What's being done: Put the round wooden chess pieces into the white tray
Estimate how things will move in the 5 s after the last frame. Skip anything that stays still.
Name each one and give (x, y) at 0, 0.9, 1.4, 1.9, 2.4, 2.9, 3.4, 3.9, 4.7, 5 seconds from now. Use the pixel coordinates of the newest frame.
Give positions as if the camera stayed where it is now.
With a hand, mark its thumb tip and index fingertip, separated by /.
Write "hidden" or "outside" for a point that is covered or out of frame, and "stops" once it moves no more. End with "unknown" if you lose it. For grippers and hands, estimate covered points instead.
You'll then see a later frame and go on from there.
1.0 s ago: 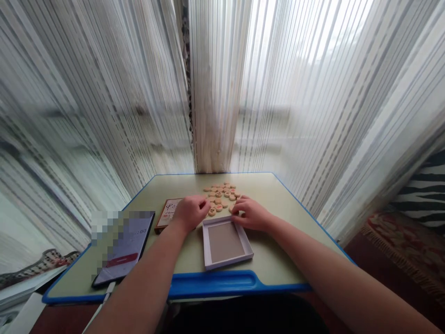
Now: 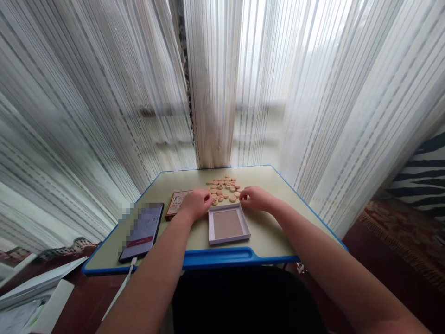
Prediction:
left hand: (211, 196)/(208, 202) (216, 205)/(214, 210) (217, 204)/(216, 209) (217, 206)/(216, 210) (216, 204)/(216, 206) (217, 204)/(218, 208) (218, 204)/(219, 208) (211, 194)/(211, 198) (207, 199)/(212, 201) (211, 197)/(212, 202)
right hand: (243, 202)/(240, 202) (238, 193)/(239, 196) (240, 197)/(237, 198) (245, 191)/(242, 193) (252, 183)/(246, 184) (247, 194)/(246, 194) (248, 189)/(244, 189) (245, 194)/(243, 195) (242, 192)/(241, 193) (243, 190)/(242, 195)

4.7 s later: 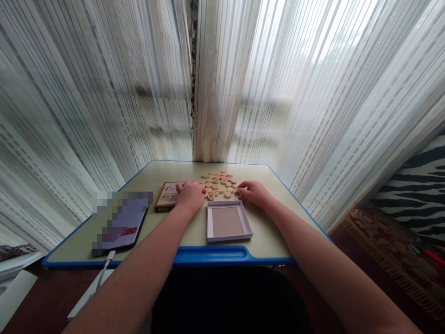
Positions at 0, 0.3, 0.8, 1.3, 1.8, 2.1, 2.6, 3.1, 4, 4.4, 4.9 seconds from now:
left hand: (201, 193)/(206, 196) (206, 191)/(206, 197) (207, 193)/(206, 197) (207, 189)/(208, 188) (203, 192)/(206, 194) (201, 192)/(205, 194) (204, 188)/(206, 193) (199, 189)/(204, 183) (210, 192)/(209, 196) (205, 189)/(209, 191) (197, 191)/(206, 190)
right hand: (238, 189)/(237, 191) (240, 187)/(238, 193) (240, 185)/(239, 190) (241, 187)/(240, 187) (243, 187)/(240, 186) (234, 193)/(233, 193) (227, 198)/(229, 197) (231, 192)/(231, 198) (232, 195)/(229, 195) (231, 193)/(228, 194) (230, 191)/(228, 188)

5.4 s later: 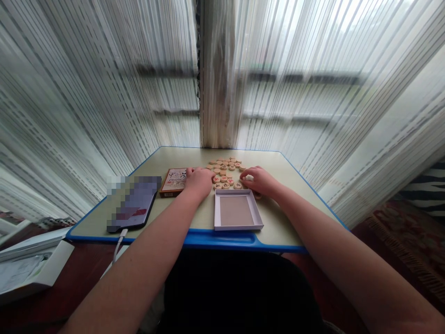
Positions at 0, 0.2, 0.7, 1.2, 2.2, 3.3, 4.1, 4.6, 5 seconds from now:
right hand: (243, 181)/(241, 179) (243, 176)/(239, 169) (253, 168)/(243, 165) (247, 172)/(241, 169) (246, 175)/(243, 174) (245, 176)/(242, 174) (242, 177)/(238, 174) (242, 176)/(241, 178) (240, 175)/(237, 173)

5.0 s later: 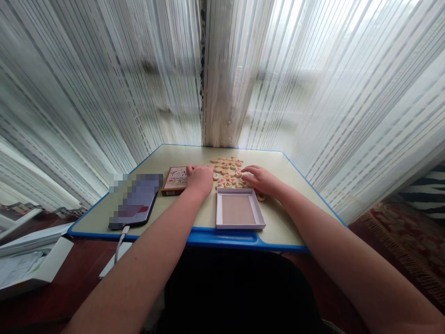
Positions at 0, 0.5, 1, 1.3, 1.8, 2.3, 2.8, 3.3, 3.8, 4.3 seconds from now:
left hand: (207, 174)/(213, 175) (208, 177)/(215, 176) (209, 177)/(216, 175) (223, 174)/(225, 173) (222, 172)/(223, 174) (219, 172)/(219, 174) (217, 175)/(219, 171) (214, 175)/(217, 167) (210, 172)/(217, 167) (203, 173)/(204, 172)
right hand: (242, 175)/(239, 172) (237, 176)/(230, 176) (241, 170)/(238, 173) (239, 174)/(237, 169) (241, 174)/(240, 169) (241, 174)/(239, 170) (245, 184)/(237, 182) (241, 188)/(238, 184) (239, 184)/(238, 183) (239, 185)/(239, 184)

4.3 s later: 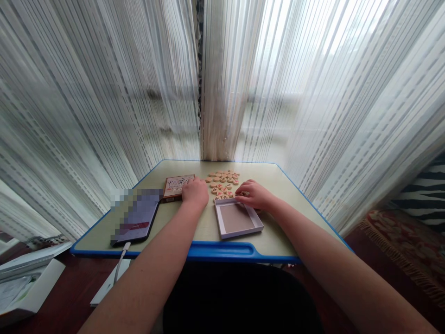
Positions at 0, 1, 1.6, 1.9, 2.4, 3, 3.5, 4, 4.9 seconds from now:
printed chess box lid: (179, 187) (186, 178) stops
left hand: (201, 188)/(202, 186) (203, 181)/(201, 181) (206, 188)/(211, 182) (205, 188)/(211, 184) (205, 188)/(209, 188) (209, 180)/(213, 176) (208, 175)/(212, 171) (211, 176)/(215, 175) (209, 177)/(213, 176)
right hand: (235, 197)/(235, 196) (236, 197)/(235, 195) (236, 196)/(236, 195) (236, 196)/(236, 195) (240, 185)/(238, 185) (244, 175)/(237, 171) (246, 176)/(239, 177) (247, 176)/(241, 175) (243, 178)/(236, 174)

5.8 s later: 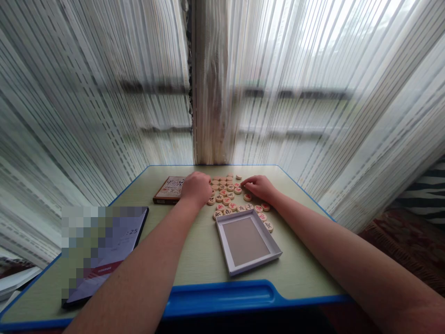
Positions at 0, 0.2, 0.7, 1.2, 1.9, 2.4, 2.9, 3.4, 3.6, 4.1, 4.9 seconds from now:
round wooden chess piece: (238, 177) (238, 177) (238, 176) (238, 177) (249, 178) hidden hidden hidden hidden hidden hidden
left hand: (205, 184)/(209, 182) (205, 184)/(209, 182) (206, 183)/(209, 182) (206, 182)/(209, 182) (205, 186)/(209, 183) (203, 189)/(211, 187) (207, 187)/(209, 190) (205, 183)/(208, 183) (199, 185)/(206, 183) (208, 191)/(218, 188) (212, 189)/(217, 185)
right hand: (247, 184)/(241, 186) (243, 182)/(239, 173) (240, 180)/(237, 176) (240, 179)/(238, 187) (245, 181)/(242, 178) (244, 181)/(236, 178) (230, 185)/(228, 182) (231, 186)/(232, 186) (229, 186)/(230, 184) (231, 184)/(226, 185) (224, 182)/(222, 181)

